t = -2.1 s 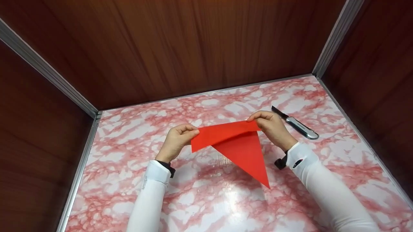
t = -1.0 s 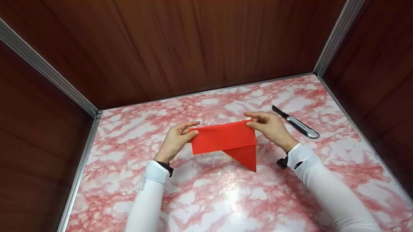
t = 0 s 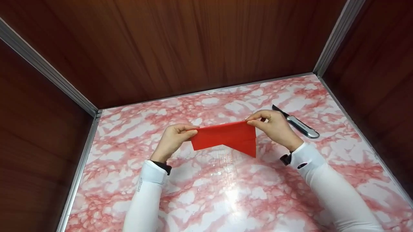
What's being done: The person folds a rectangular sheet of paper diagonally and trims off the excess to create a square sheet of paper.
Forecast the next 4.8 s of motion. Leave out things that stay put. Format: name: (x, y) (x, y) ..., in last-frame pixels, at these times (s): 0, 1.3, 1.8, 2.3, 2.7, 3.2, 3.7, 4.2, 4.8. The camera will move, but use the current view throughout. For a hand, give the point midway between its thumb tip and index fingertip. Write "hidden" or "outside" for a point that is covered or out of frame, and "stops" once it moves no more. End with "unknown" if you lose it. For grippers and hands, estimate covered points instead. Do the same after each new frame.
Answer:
red sheet of paper: (227, 136) (224, 136) (225, 138) (223, 140) (223, 141) (224, 142) (222, 143) stops
left hand: (201, 128) (215, 127) (228, 128) (230, 128) (229, 128) (228, 131) (226, 135) (224, 134) (222, 135)
right hand: (250, 120) (241, 121) (234, 124) (233, 125) (231, 125) (233, 127) stops

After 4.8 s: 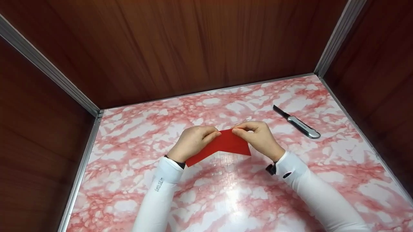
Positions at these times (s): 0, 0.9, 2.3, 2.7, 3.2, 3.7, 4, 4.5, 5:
red sheet of paper: (221, 143) (221, 144) (224, 140) (224, 138) (225, 137) (227, 135) stops
left hand: (223, 135) (220, 136) (213, 136) (211, 136) (207, 135) (204, 134) (202, 135) stops
right hand: (236, 128) (236, 128) (242, 125) (245, 124) (247, 122) (249, 120) stops

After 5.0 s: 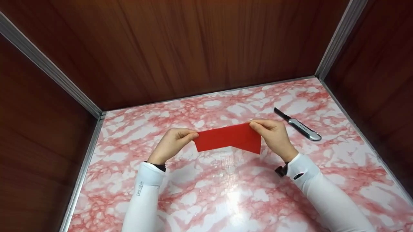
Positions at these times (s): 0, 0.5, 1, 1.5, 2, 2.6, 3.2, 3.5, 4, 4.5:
red sheet of paper: (229, 137) (226, 137) (223, 144) (222, 145) (222, 146) (222, 146) (222, 145) (225, 141) (225, 140) (227, 137)
left hand: (202, 134) (206, 132) (229, 132) (228, 135) (229, 133) (228, 135) (222, 137) (220, 137) (214, 135) (208, 134)
right hand: (253, 122) (246, 126) (232, 132) (234, 131) (233, 134) (234, 132) (234, 132) (239, 129) (242, 127) (249, 122)

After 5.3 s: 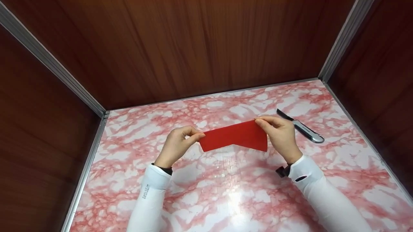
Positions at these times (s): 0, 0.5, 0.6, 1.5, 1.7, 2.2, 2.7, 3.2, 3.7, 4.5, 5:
red sheet of paper: (234, 135) (236, 139) (235, 141) (235, 165) (235, 166) (235, 167) (236, 167) (236, 167) (233, 167) (227, 159) (228, 158)
left hand: (207, 135) (204, 131) (202, 131) (202, 150) (202, 151) (203, 151) (222, 156) (233, 167) (232, 165) (231, 155) (229, 157)
right hand: (260, 117) (260, 119) (259, 121) (250, 146) (251, 146) (252, 146) (251, 145) (244, 149) (245, 162) (236, 173) (236, 171)

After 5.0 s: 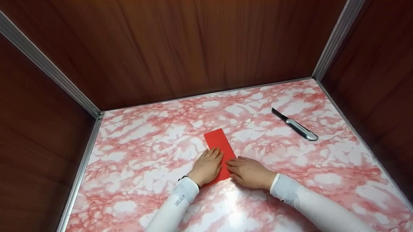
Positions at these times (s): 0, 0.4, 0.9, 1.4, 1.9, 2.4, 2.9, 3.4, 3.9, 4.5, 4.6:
silver and black utility knife: (295, 125) (295, 125) (295, 125) (295, 125) (292, 128) (287, 129) (271, 132) (259, 144) (254, 152) stops
right hand: (232, 169) (241, 156) (295, 123) (299, 127) (297, 129) (292, 129) (274, 132) (260, 146) (256, 154) stops

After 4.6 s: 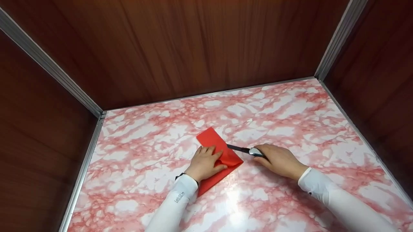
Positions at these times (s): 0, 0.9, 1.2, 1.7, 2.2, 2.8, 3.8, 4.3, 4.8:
silver and black utility knife: (255, 152) (257, 162) (255, 161) (254, 161) (254, 161) (254, 161) (256, 160) stops
right hand: (257, 154) (259, 162) (257, 160) (257, 159) (257, 160) (257, 159) (259, 158) stops

